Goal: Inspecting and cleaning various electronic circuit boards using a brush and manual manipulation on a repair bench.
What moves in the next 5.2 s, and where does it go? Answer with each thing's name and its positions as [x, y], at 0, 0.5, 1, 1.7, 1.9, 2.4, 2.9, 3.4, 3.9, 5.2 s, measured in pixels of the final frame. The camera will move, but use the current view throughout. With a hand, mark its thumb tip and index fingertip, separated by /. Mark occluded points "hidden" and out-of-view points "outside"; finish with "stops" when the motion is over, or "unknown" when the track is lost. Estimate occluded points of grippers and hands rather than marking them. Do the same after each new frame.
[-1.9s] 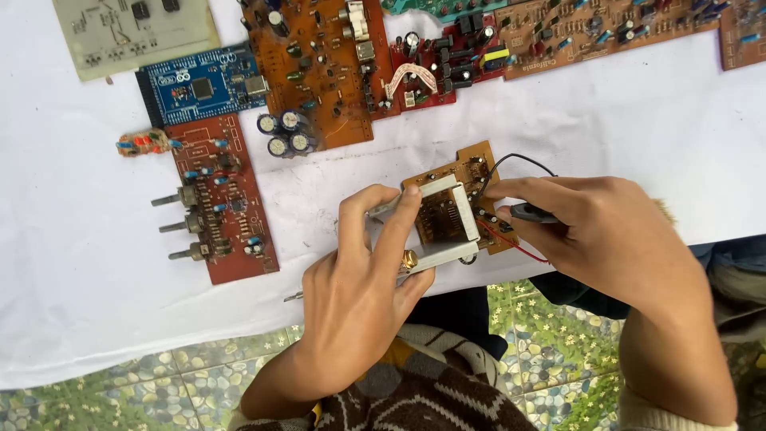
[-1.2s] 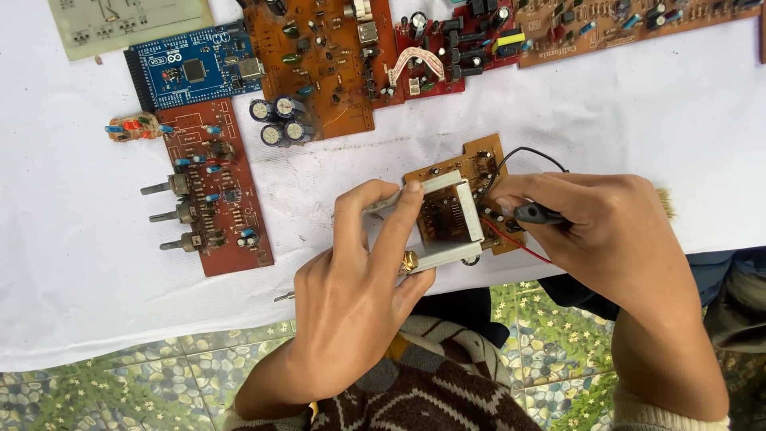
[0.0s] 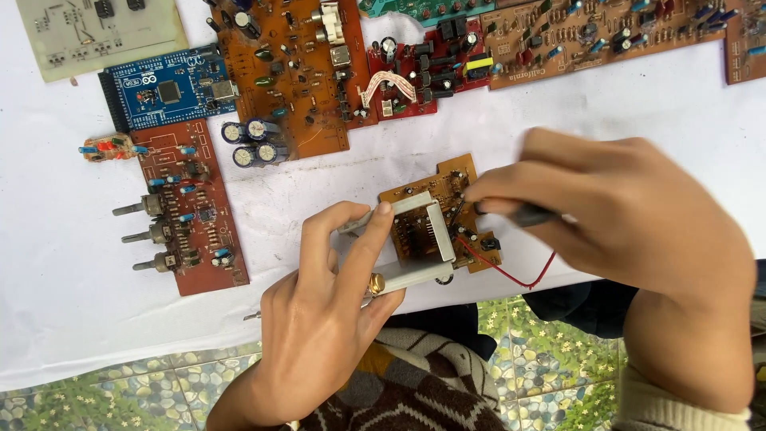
paintbrush with black handle: [536, 214] [509, 238] [525, 260] [508, 247] [510, 250] [519, 253] [521, 257] [519, 261] [636, 186] [617, 184]
thin screwdriver with gold cap: [255, 315] [257, 318] [257, 321] [258, 327] [259, 327] [259, 326] [259, 326] stops
right hand: [505, 202]/[483, 204] [510, 234]/[489, 225] [559, 214]/[483, 220] [539, 216]/[466, 206] [538, 215]/[463, 210] [546, 218]/[471, 222] [555, 213]/[466, 210] [542, 226]/[480, 221] [535, 222]/[479, 216] [527, 215]/[462, 222]

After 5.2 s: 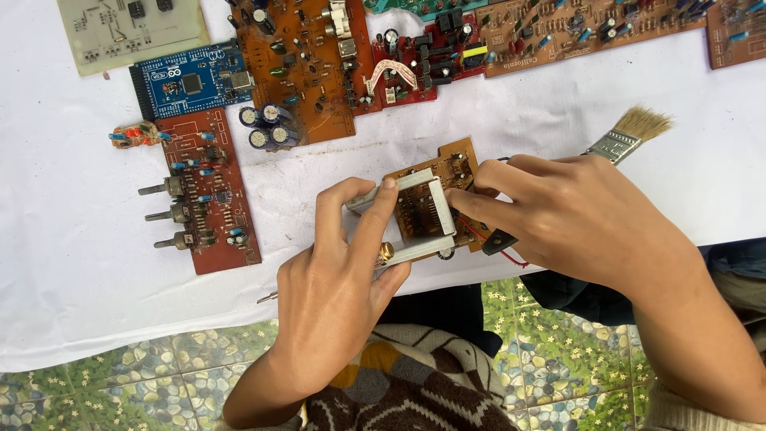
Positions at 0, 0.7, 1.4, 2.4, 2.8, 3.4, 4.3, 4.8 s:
paintbrush with black handle: [606, 153] [621, 140] [601, 140] [613, 135] [615, 136] [612, 132] [597, 133] [603, 118]
right hand: [523, 190]/[461, 197] [550, 175]/[464, 176] [526, 180]/[460, 179] [532, 184]/[475, 184] [514, 181]/[473, 182] [495, 183]/[493, 186] [493, 192]/[513, 195] [495, 183]/[475, 175]

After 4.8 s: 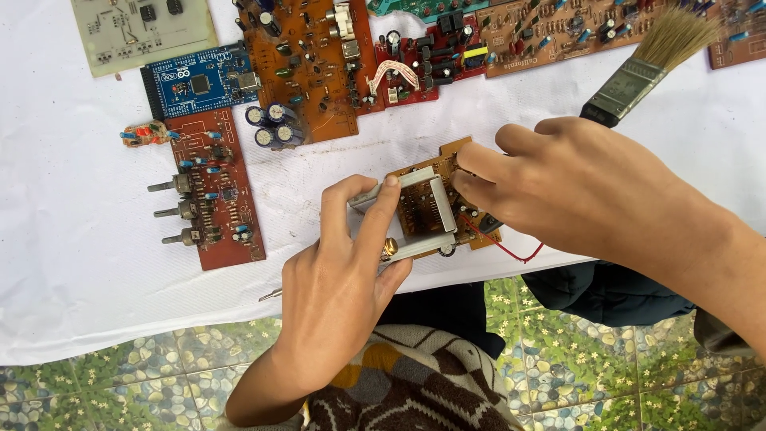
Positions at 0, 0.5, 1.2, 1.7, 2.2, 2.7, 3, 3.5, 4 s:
paintbrush with black handle: [604, 110] [593, 103] [490, 194] [475, 185] [476, 185] [481, 184] [484, 176] [477, 174] [527, 165]
right hand: [498, 176]/[478, 169] [510, 170]/[471, 176] [504, 188]/[491, 189] [487, 187]/[474, 175] [487, 192]/[481, 179] [489, 189]/[484, 183] [482, 179]/[471, 179] [472, 180]/[477, 181] [509, 170]/[489, 169]

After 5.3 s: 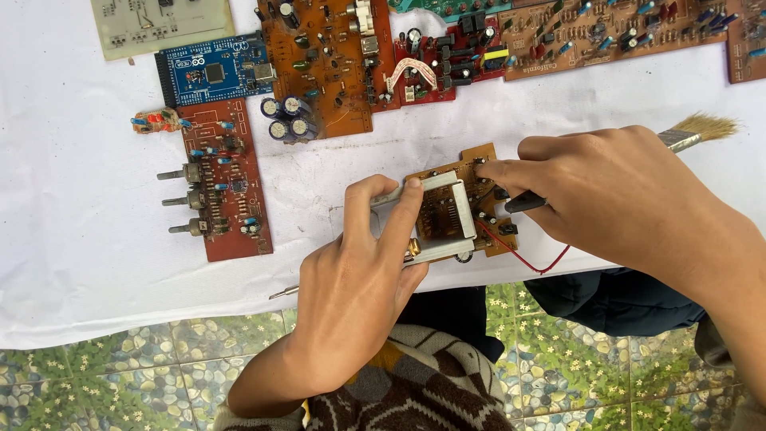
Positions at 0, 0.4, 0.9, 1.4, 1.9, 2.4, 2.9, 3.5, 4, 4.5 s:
paintbrush with black handle: [529, 201] [525, 203] [526, 204] [521, 203] [557, 215] [571, 211] [553, 210] [540, 208] [538, 193] [545, 191]
right hand: [541, 198]/[501, 177] [539, 201]/[491, 170] [535, 207]/[482, 171] [532, 204]/[485, 175] [555, 194]/[512, 180] [569, 199]/[550, 196] [559, 200]/[488, 167] [566, 188]/[526, 196] [534, 192]/[485, 160] [533, 188]/[480, 154]

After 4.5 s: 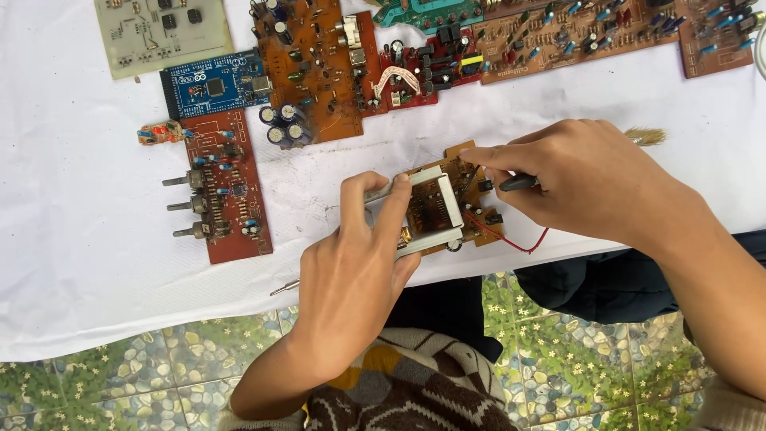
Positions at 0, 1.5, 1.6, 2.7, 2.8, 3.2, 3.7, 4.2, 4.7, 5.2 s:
brown circuit board with metal heatsink: [444, 200] [441, 233] [442, 223] [445, 198] [445, 197] [447, 199] [447, 205] [441, 207] [448, 219] [445, 224]
paintbrush with black handle: [522, 182] [668, 289] [641, 255] [462, 161] [463, 161] [522, 169] [519, 190] [514, 199] [494, 175] [489, 158]
thin screwdriver with gold cap: [288, 286] [268, 296] [270, 293] [278, 255] [276, 255] [280, 241] [284, 246] [278, 246] [274, 267] [273, 283]
left hand: [414, 252]/[399, 185] [426, 267]/[397, 189] [426, 265]/[398, 185] [424, 242]/[408, 163] [422, 241]/[407, 164] [426, 254]/[400, 180] [433, 260]/[421, 201] [427, 260]/[418, 200] [423, 265]/[413, 203] [419, 276]/[411, 208]
right hand: [511, 180]/[461, 152] [599, 250]/[579, 238] [566, 223]/[546, 215] [474, 158]/[462, 165] [474, 160]/[460, 165] [522, 137]/[477, 150] [550, 153]/[483, 169] [546, 152]/[478, 175] [457, 190]/[439, 175] [449, 183]/[444, 169]

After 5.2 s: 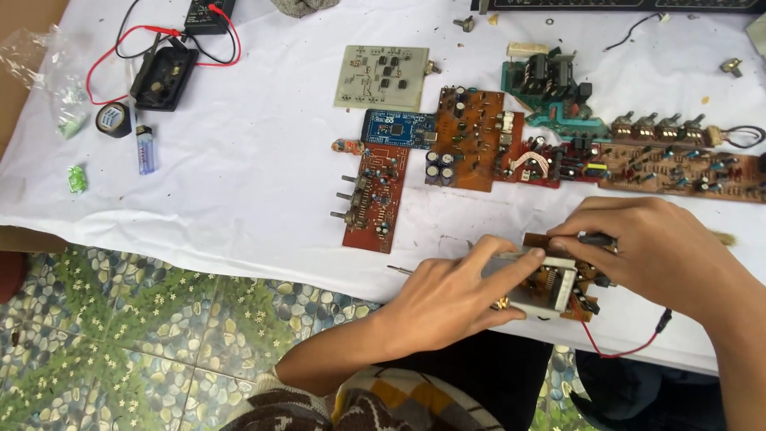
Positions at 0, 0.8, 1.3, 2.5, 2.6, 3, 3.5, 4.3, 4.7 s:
brown circuit board with metal heatsink: [551, 279] [559, 249] [555, 244] [551, 234] [551, 241] [553, 247] stops
paintbrush with black handle: [601, 242] [675, 300] [697, 324] [688, 307] [687, 301] [701, 311] [626, 334] [623, 322] [629, 334]
thin screwdriver with gold cap: [402, 271] [410, 252] [414, 241] [414, 219] [417, 229] [418, 220] [416, 220] [414, 232] [413, 229]
left hand: [518, 311]/[537, 250] [535, 281]/[527, 218] [532, 287]/[526, 216] [495, 234]/[505, 241] [485, 249]/[518, 251] [506, 269]/[538, 213] [455, 239]/[538, 271] [473, 254]/[529, 272] [471, 254]/[518, 267]
right hand: [560, 250]/[556, 240] [617, 268]/[611, 258] [623, 322]/[570, 282] [576, 322]/[567, 281] [579, 318]/[566, 277] [581, 311]/[569, 284] [601, 316]/[568, 280] [608, 320]/[564, 281] [621, 333]/[564, 279]

